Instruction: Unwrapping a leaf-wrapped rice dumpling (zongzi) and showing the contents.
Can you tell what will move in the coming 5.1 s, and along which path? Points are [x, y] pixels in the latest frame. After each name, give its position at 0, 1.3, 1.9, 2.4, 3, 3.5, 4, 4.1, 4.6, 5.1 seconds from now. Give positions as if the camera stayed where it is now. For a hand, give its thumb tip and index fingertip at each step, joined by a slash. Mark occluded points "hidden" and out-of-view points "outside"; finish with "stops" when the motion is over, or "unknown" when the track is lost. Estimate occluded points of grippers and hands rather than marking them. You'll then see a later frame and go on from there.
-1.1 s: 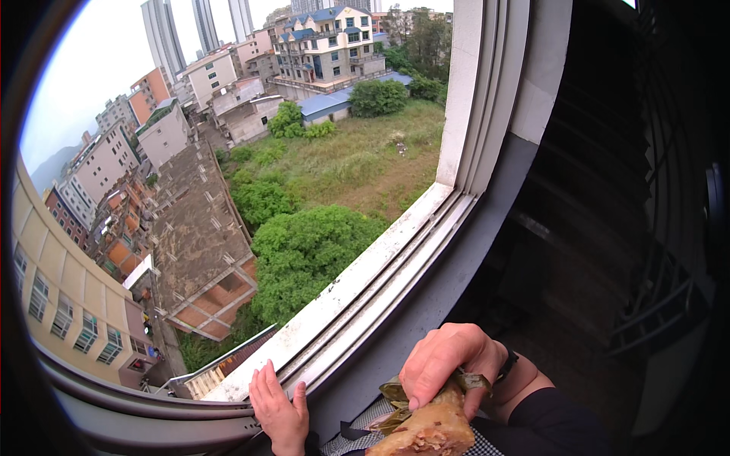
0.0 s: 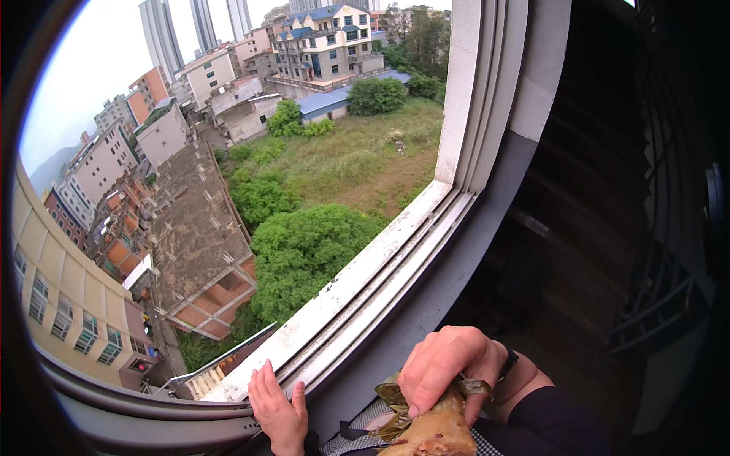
leaf-wrapped rice dumpling (zongzi): [433, 424] [421, 411] [418, 385] [419, 385] [447, 407] [440, 426] [454, 437] [458, 435] stops
right hand: [479, 426]/[415, 411] [461, 425]/[419, 387] [455, 410]/[422, 357] [456, 409]/[422, 357] [485, 413]/[437, 373] [481, 428]/[414, 418] outside/[431, 449] outside/[434, 453] [506, 438]/[451, 445] [479, 436]/[434, 435]

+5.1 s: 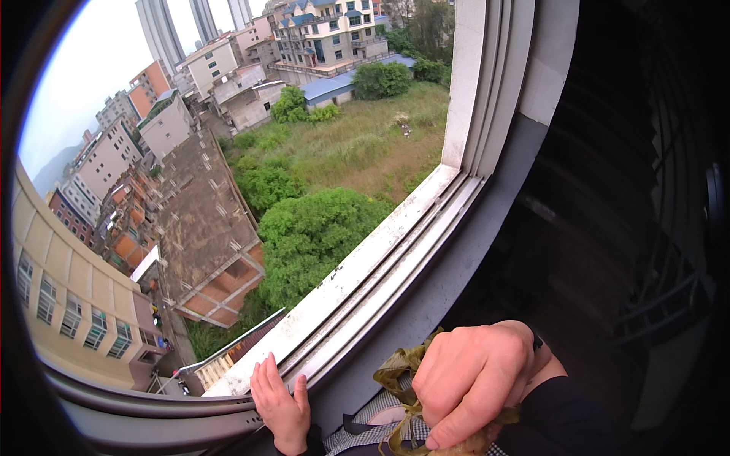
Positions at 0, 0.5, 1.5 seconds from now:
leaf-wrapped rice dumpling (zongzi): [462, 442] [420, 347] [425, 199]
right hand: [480, 448]/[433, 444] [456, 376]/[430, 315] [440, 153]/[415, 149]

